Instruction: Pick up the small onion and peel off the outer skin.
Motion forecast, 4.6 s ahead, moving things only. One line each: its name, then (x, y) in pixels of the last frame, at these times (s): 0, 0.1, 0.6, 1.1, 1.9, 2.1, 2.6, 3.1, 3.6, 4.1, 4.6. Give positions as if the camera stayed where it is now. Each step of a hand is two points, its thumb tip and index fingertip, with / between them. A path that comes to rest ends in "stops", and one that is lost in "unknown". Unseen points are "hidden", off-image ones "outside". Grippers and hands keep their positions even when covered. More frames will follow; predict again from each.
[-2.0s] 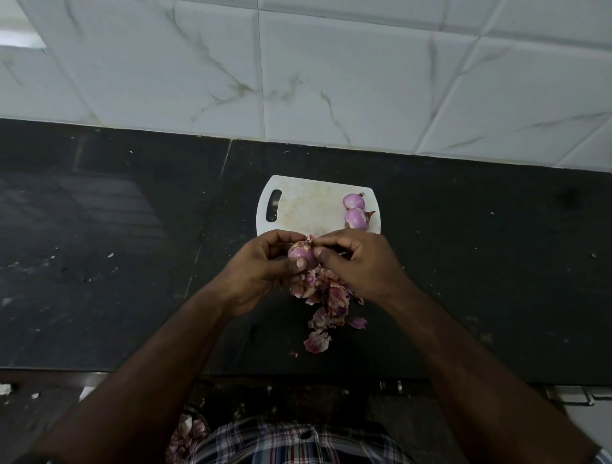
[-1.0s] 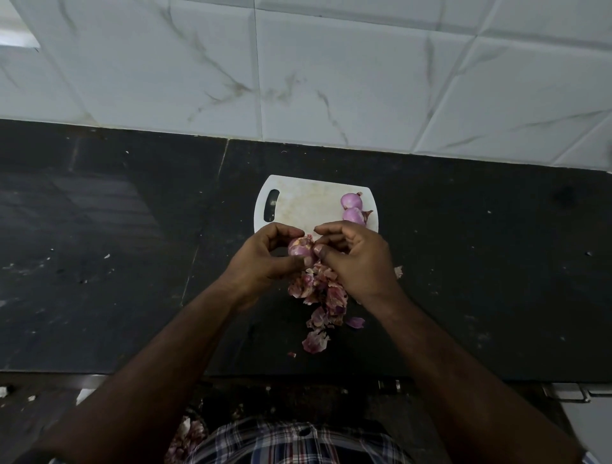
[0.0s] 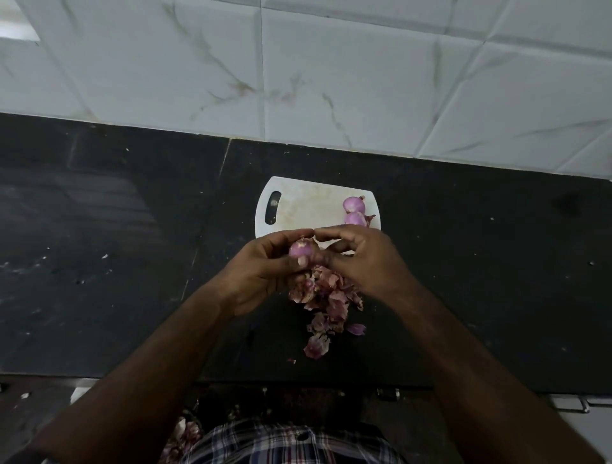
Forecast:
left hand: (305, 263)/(313, 236) (303, 263)/(310, 237) (304, 258)/(307, 239) (304, 258)/(308, 238) (308, 266)/(311, 238) (308, 263)/(307, 237) (306, 261)/(308, 236) (307, 267)/(304, 237) (299, 264)/(300, 235) (299, 271)/(303, 241) (301, 276)/(310, 242)
right hand: (312, 251)/(313, 230) (308, 254)/(309, 234) (323, 249)/(313, 233) (320, 245)/(313, 231) (331, 242)/(324, 233) (322, 248)/(320, 232) (326, 246)/(323, 228) (317, 248)/(318, 228) (324, 249)/(322, 233) (326, 245)/(321, 232) (314, 263)/(308, 237)

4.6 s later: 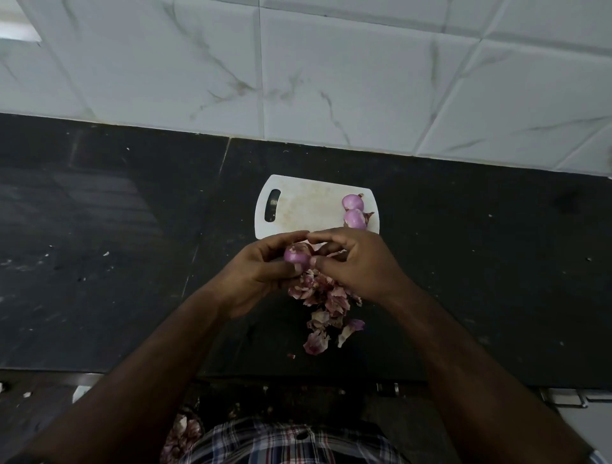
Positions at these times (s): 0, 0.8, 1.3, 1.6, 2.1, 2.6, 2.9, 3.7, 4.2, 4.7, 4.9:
left hand: (300, 271)/(309, 237) (300, 273)/(303, 244) (300, 273)/(303, 246) (296, 270)/(302, 244) (290, 267)/(299, 239) (299, 273)/(301, 238) (300, 271)/(301, 238) (296, 257)/(297, 234) (297, 258)/(299, 237) (294, 263)/(298, 243) (296, 265)/(300, 244)
right hand: (313, 258)/(307, 233) (313, 256)/(307, 246) (312, 250)/(305, 245) (303, 257)/(299, 244) (325, 244)/(312, 235) (300, 263)/(302, 240) (302, 255)/(302, 239) (309, 241)/(309, 232) (315, 239)/(317, 232) (308, 255)/(298, 236) (304, 258)/(298, 244)

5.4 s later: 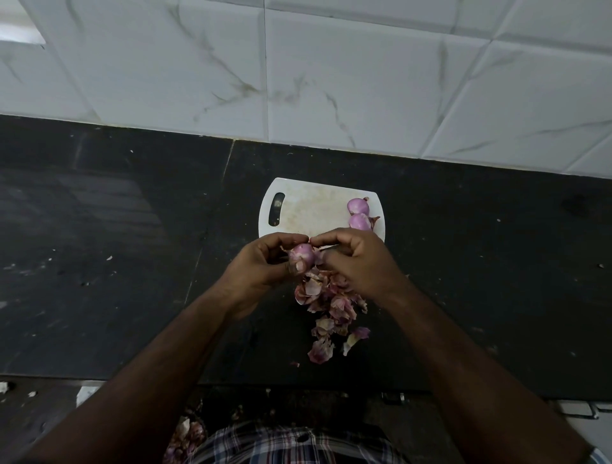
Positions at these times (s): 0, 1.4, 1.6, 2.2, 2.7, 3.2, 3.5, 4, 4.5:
small red onion: (302, 257) (299, 255) (296, 258) (294, 257) (301, 261) (301, 264) (301, 266) (303, 270) (301, 271)
left hand: (303, 270)/(307, 243) (307, 274)/(303, 241) (305, 271)/(300, 245) (287, 250)/(302, 242) (305, 268)/(309, 246) (294, 257)/(310, 255) (295, 259)/(310, 254) (302, 272)/(312, 254) (304, 273)/(307, 256)
right hand: (319, 253)/(311, 243) (309, 250)/(307, 241) (312, 253)/(312, 243) (311, 258)/(312, 241) (312, 272)/(320, 289) (310, 272)/(313, 265) (311, 274)/(320, 286) (311, 276)/(310, 276) (314, 274)/(316, 266)

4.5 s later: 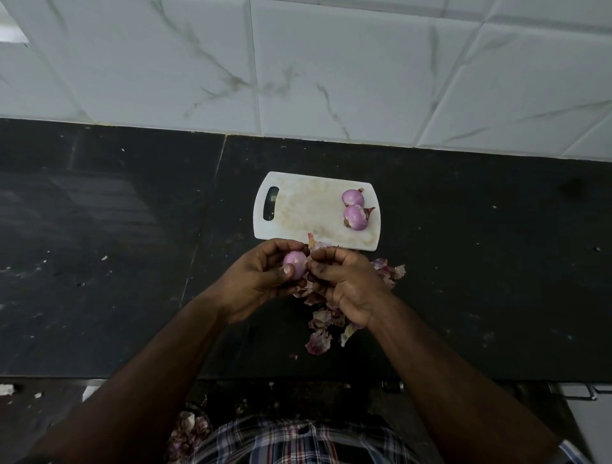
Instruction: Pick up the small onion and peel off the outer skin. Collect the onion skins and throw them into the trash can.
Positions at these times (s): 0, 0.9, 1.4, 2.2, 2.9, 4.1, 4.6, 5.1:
small red onion: (295, 264) (293, 260) (299, 256) (293, 259) (308, 272) (319, 216) (316, 210) (314, 215)
pile of onion skins: (321, 302) (321, 302) (321, 302) (321, 302) (321, 302) (321, 302) (325, 283) (323, 289)
left hand: (298, 266)/(301, 249) (292, 258)/(300, 245) (302, 264)/(308, 244) (288, 260)/(299, 249) (322, 291)/(322, 268) (325, 215)/(315, 202) (326, 217)/(305, 198) (311, 270)/(310, 250)
right hand: (308, 267)/(310, 258) (306, 262)/(317, 271) (312, 262)/(325, 279) (319, 245)/(314, 241) (297, 196)/(287, 221) (368, 252)/(366, 237) (338, 271)/(345, 248) (332, 276)/(336, 250)

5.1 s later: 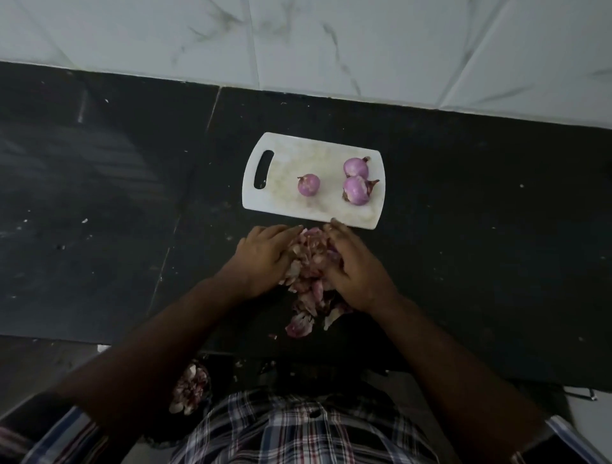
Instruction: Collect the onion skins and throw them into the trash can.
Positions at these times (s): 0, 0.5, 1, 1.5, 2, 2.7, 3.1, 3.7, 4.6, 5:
pile of onion skins: (311, 269) (313, 264) (314, 256) (313, 254) (307, 255) (289, 255) (290, 229) (272, 211) (247, 227) (224, 239)
left hand: (296, 249)/(300, 225) (302, 291)/(294, 226) (297, 293)/(294, 212) (304, 277)/(301, 241) (294, 279)/(301, 248) (278, 236)/(287, 241) (266, 200)/(286, 213) (291, 205)/(300, 193) (240, 212)/(247, 201) (215, 227)/(215, 224)
right hand: (319, 257)/(329, 227) (308, 294)/(333, 238) (319, 292)/(333, 237) (307, 280)/(311, 235) (308, 271)/(308, 235) (291, 270)/(294, 249) (285, 239)/(279, 233) (277, 191)/(279, 187) (318, 210)/(340, 194) (281, 254)/(331, 229)

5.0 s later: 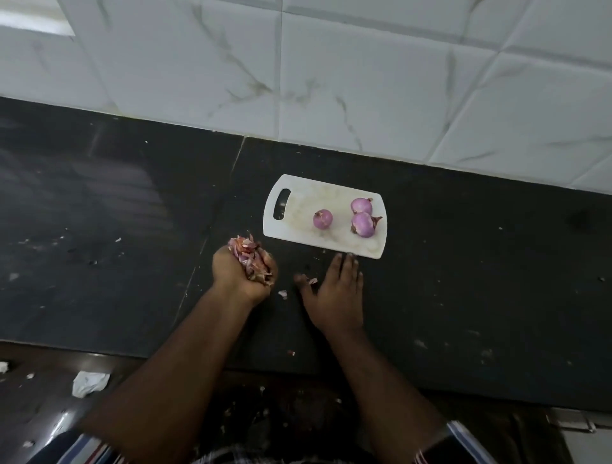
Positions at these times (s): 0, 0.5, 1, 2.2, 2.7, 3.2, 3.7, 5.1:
pile of onion skins: (251, 258) (247, 262) (238, 264) (221, 289) (230, 399) (276, 391) (276, 386) (253, 390)
left hand: (246, 246)/(250, 242) (246, 248)/(246, 245) (237, 248)/(240, 245) (220, 270)/(225, 268) (228, 368)/(239, 372) (259, 374)/(271, 361) (257, 369)/(272, 339) (252, 369)/(266, 348)
right hand: (301, 274)/(343, 255) (293, 282)/(310, 260) (276, 280)/(304, 254) (279, 278)/(271, 260) (291, 284)/(277, 272) (280, 290)/(261, 286) (267, 333)/(251, 336) (243, 377)/(239, 346)

